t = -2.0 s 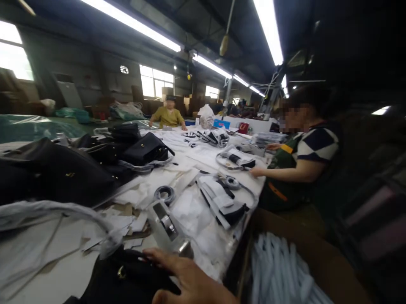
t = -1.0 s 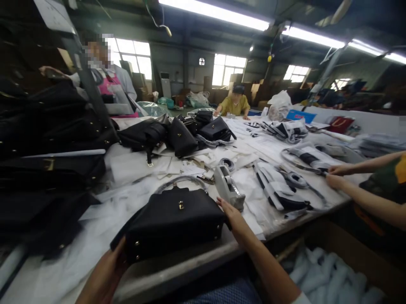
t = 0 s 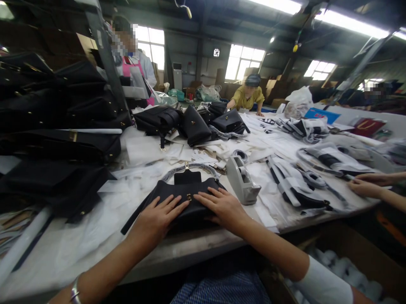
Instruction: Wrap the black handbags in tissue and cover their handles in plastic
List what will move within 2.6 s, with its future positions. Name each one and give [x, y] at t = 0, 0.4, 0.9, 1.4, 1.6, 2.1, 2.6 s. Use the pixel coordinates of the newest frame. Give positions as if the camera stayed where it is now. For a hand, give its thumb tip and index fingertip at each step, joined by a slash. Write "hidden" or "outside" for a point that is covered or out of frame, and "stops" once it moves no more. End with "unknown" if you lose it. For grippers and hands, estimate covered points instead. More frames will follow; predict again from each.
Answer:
black handbag with gold clasp: [183, 204] [186, 203] [184, 203] [183, 202] [189, 199] [191, 211] [190, 211]
left hand: [170, 217]/[188, 203] [163, 230]/[188, 219] [179, 236]/[191, 216] [182, 216]/[185, 212] [190, 207]/[192, 203] [193, 206]/[195, 210] [190, 203]/[196, 201]
right hand: [208, 216]/[194, 197] [213, 228]/[199, 211] [197, 202]/[194, 199] [197, 195]/[190, 182] [200, 194]/[191, 182] [200, 195]/[192, 187] [199, 195]/[191, 190]

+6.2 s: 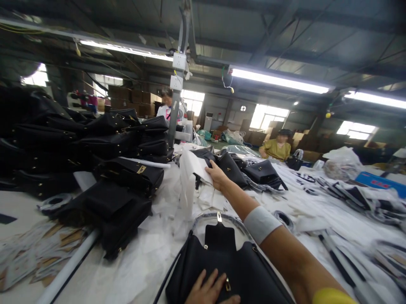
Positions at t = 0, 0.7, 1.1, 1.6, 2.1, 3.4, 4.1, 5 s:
black handbag with gold clasp: [222, 269] [223, 301] [223, 298] [224, 294] outside [233, 292] stops
white tissue sheet: [190, 176] [219, 256] [184, 281] [227, 251] [217, 269] [220, 269] [223, 275] [230, 283]
right hand: [205, 168]/[209, 160] [227, 257]/[215, 230] [203, 272]/[193, 238] [255, 276]/[241, 243] [259, 277]/[245, 252] [265, 284]/[254, 265] outside/[256, 291] outside

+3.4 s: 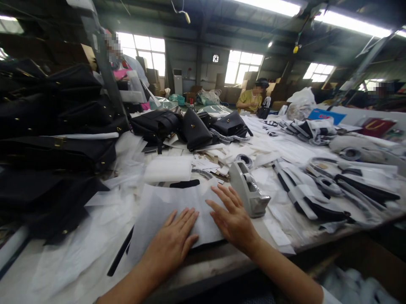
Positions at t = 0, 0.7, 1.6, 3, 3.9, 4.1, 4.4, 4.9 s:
white tissue sheet: [174, 215] [181, 218] [183, 222] [182, 220] stops
left hand: [195, 237]/[200, 215] [198, 251]/[206, 223] [180, 249]/[198, 229] [182, 238]/[185, 223] [182, 237]/[186, 226] [182, 237]/[185, 229] [181, 240]/[182, 231] [180, 238]/[183, 221]
right hand: [215, 213]/[206, 202] [221, 241]/[210, 220] [224, 248]/[213, 231] [197, 240]/[189, 225] [193, 240]/[186, 230] [194, 240]/[187, 228] [197, 240]/[182, 226] [198, 232]/[182, 225]

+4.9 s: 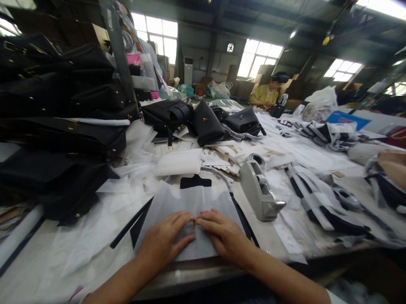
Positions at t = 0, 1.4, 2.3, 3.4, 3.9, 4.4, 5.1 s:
black handbag with gold clasp: [192, 221] [195, 221] [196, 201] [195, 194] [196, 197] [198, 202] [195, 213]
white tissue sheet: [190, 215] [194, 221] [195, 203] [194, 202] [194, 207] [194, 213] [196, 220]
left hand: [190, 234]/[194, 218] [186, 236]/[195, 212] [182, 209]/[184, 191] unknown
right hand: [209, 231]/[193, 222] [214, 228]/[204, 206] [211, 204]/[209, 192] [205, 209]/[200, 204] unknown

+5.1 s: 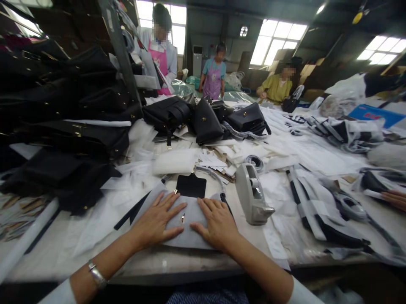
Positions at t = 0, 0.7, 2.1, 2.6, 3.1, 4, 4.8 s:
black handbag with gold clasp: [184, 213] [185, 216] [186, 210] [199, 197] [188, 211] [184, 215] [185, 217]
white tissue sheet: [184, 220] [184, 221] [187, 216] [208, 210] [192, 218] [184, 219] [185, 222]
right hand: [192, 222]/[198, 200] [197, 198]/[202, 199] [203, 251]/[201, 231] [230, 207]/[224, 199] [226, 217]/[220, 205] [190, 203]/[190, 194] [194, 203]/[193, 204]

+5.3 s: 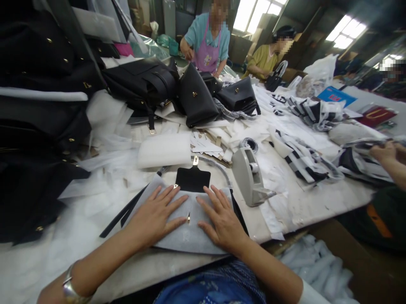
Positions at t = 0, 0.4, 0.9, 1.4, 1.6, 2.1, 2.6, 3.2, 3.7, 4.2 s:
white tissue sheet: [189, 221] [188, 219] [189, 219] [191, 218] [190, 220] [184, 228] [186, 231] [186, 229] [185, 230] [191, 228]
left hand: [185, 220]/[188, 196] [184, 217]/[192, 202] [183, 231]/[195, 207] [185, 231]/[194, 206] [185, 232]/[194, 206] [184, 232]/[188, 213] [179, 240]/[186, 234] [181, 240]/[186, 238] [181, 240]/[183, 239] [182, 241]/[187, 237]
right hand: [199, 222]/[197, 200] [197, 225]/[193, 201] [200, 217]/[194, 198] [202, 174]/[199, 164] [194, 169]/[194, 159] [195, 211]/[188, 213] [194, 222]/[183, 222] [185, 223]/[186, 222] [187, 223]/[189, 226] [212, 227]/[209, 208]

